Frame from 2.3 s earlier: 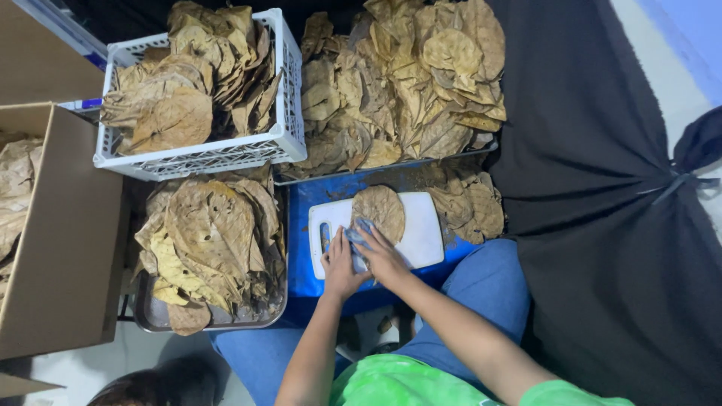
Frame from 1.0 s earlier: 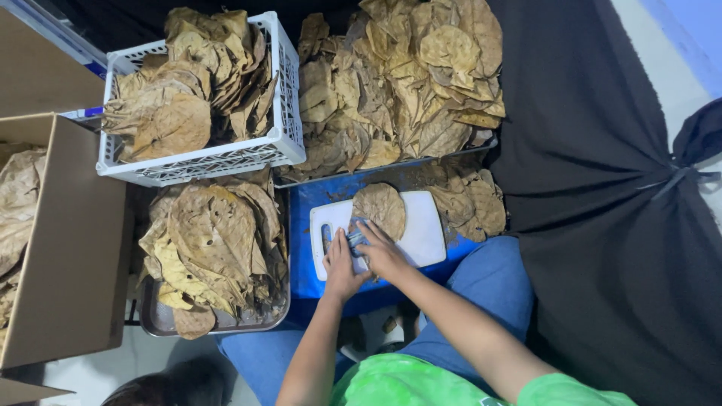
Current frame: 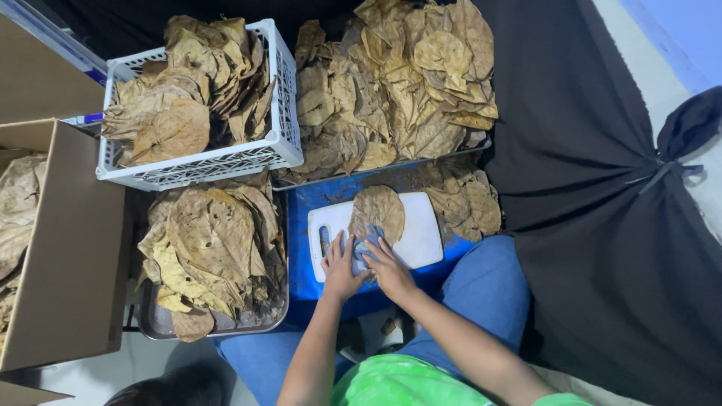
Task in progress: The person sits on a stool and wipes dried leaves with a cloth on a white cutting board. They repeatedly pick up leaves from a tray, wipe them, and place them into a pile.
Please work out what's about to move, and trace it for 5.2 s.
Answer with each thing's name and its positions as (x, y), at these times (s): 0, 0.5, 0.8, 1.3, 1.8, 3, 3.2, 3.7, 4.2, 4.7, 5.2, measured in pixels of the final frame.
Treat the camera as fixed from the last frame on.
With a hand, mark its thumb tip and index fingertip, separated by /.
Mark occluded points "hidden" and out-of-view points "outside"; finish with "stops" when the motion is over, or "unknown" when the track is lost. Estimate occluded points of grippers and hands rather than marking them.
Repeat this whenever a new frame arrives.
blue-grey wiping cloth: (365, 248) (351, 217) (358, 217) (367, 252) (365, 204) (375, 201) (378, 198) (373, 256) (389, 208) (383, 234) (383, 233)
right hand: (373, 268)/(364, 256) (362, 235)/(350, 224) (371, 224)/(354, 218) (377, 267)/(366, 259) (377, 218)/(364, 207) (386, 221)/(375, 203) (384, 217)/(377, 200) (380, 279)/(371, 267) (392, 229)/(388, 211) (390, 254)/(370, 242) (380, 256)/(377, 242)

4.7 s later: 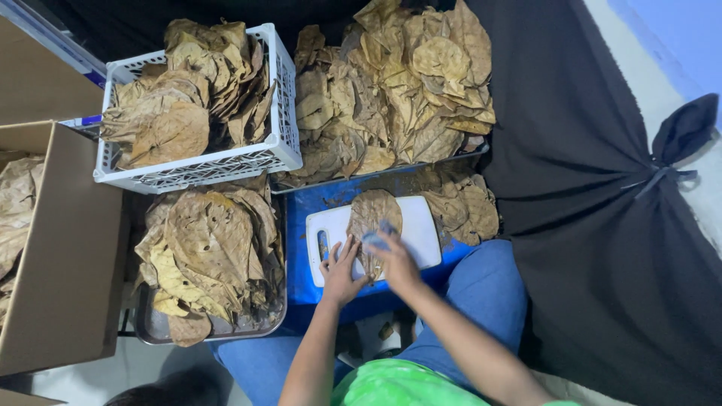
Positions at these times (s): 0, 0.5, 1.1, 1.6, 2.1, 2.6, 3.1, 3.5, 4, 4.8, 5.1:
blue-grey wiping cloth: (378, 238) (378, 237) (396, 202) (413, 214) (413, 214) (404, 215) (376, 257) (374, 254) (369, 211) (369, 247) (375, 218)
oval dried brown leaf: (375, 229) (375, 227) (374, 233) (377, 236) (370, 226) (365, 231) (364, 233) stops
left hand: (370, 276)/(359, 242) (373, 277)/(357, 241) (370, 274)/(340, 235) (369, 262)/(343, 239) (363, 260)/(365, 248) (381, 274)/(379, 250) (368, 285)/(364, 259) (372, 281)/(363, 250) (374, 280)/(362, 250) stops
right hand: (385, 258)/(366, 246) (375, 260)/(373, 246) (400, 215)/(395, 204) (357, 239)/(348, 233) (381, 222)/(372, 208) (411, 236)/(399, 219) (385, 273)/(375, 260) (378, 281)/(365, 260) (378, 234)/(366, 212) (376, 275)/(367, 256) (378, 241)/(372, 222)

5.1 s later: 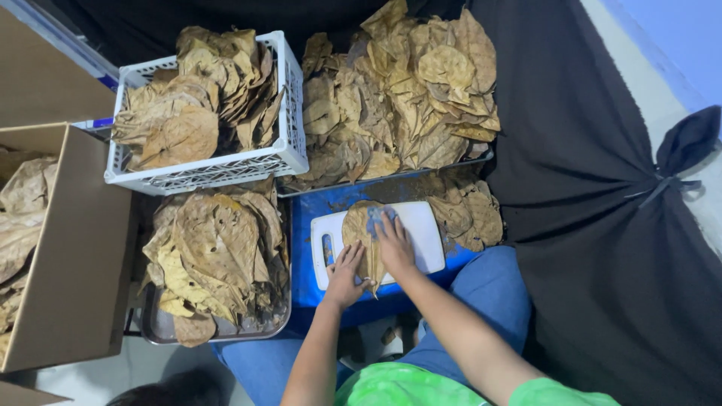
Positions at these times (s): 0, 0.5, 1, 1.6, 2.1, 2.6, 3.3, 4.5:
blue-grey wiping cloth: (380, 220) (384, 232) (369, 261) (377, 214) (368, 264) (363, 227) (362, 265) (364, 241)
right hand: (383, 244)/(377, 224) (393, 251)/(382, 226) (378, 289)/(368, 266) (383, 239)/(374, 216) (375, 288)/(362, 273) (370, 248)/(356, 226) (375, 275)/(360, 266) (378, 256)/(362, 246)

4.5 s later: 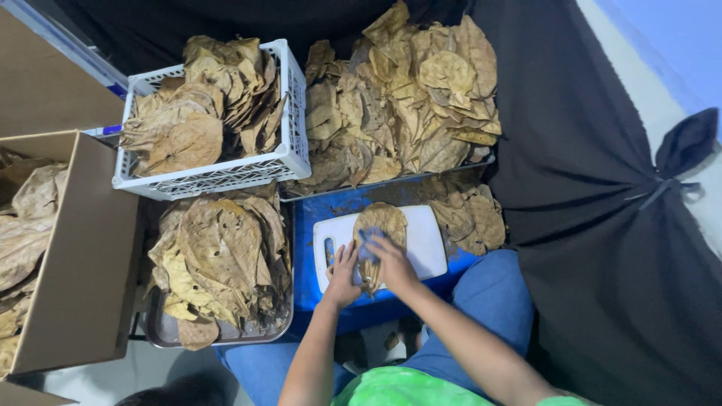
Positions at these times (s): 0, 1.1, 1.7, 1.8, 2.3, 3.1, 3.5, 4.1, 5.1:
blue-grey wiping cloth: (369, 242) (362, 227) (365, 255) (363, 243) (363, 227) (382, 229) (386, 212) (375, 255) (376, 251)
left hand: (373, 287)/(360, 248) (372, 284)/(359, 250) (370, 285)/(354, 244) (371, 284)/(352, 245) (372, 283)/(366, 252) (373, 284)/(368, 253) (374, 286)/(370, 256) stops
right hand: (383, 258)/(366, 248) (372, 240)/(356, 226) (374, 274)/(363, 263) (374, 263)/(360, 249) (376, 244)/(359, 228) (392, 248)/(385, 226) (398, 228)/(389, 206) (386, 279)/(375, 262) (387, 272)/(372, 266)

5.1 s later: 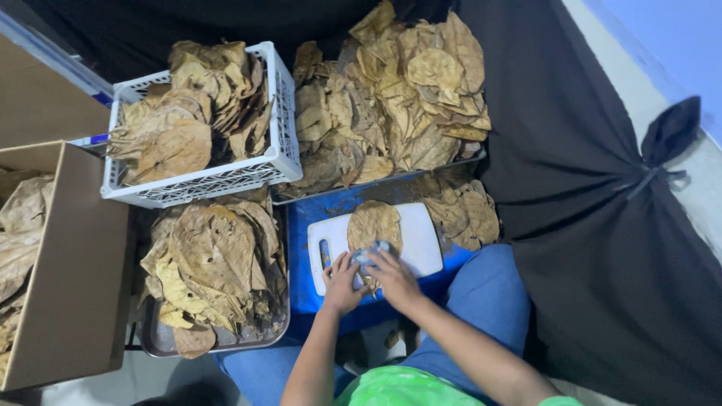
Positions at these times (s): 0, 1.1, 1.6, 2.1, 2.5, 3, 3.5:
blue-grey wiping cloth: (370, 255) (408, 208) (416, 218) stops
oval dried brown leaf: (375, 235) (372, 239) (375, 236) (378, 233) (279, 241) (201, 263) (198, 274)
left hand: (372, 288)/(365, 264) (362, 280)/(366, 257) (355, 276)/(352, 244) (352, 276)/(341, 245) (337, 255)/(304, 250) (367, 280)/(360, 255) (362, 277)/(360, 264)
right hand: (381, 276)/(366, 270) (410, 230)/(405, 209) (369, 295)/(360, 277) (387, 275)/(369, 258) (296, 278)/(282, 257) (238, 301)/(210, 293) (346, 212)/(322, 203)

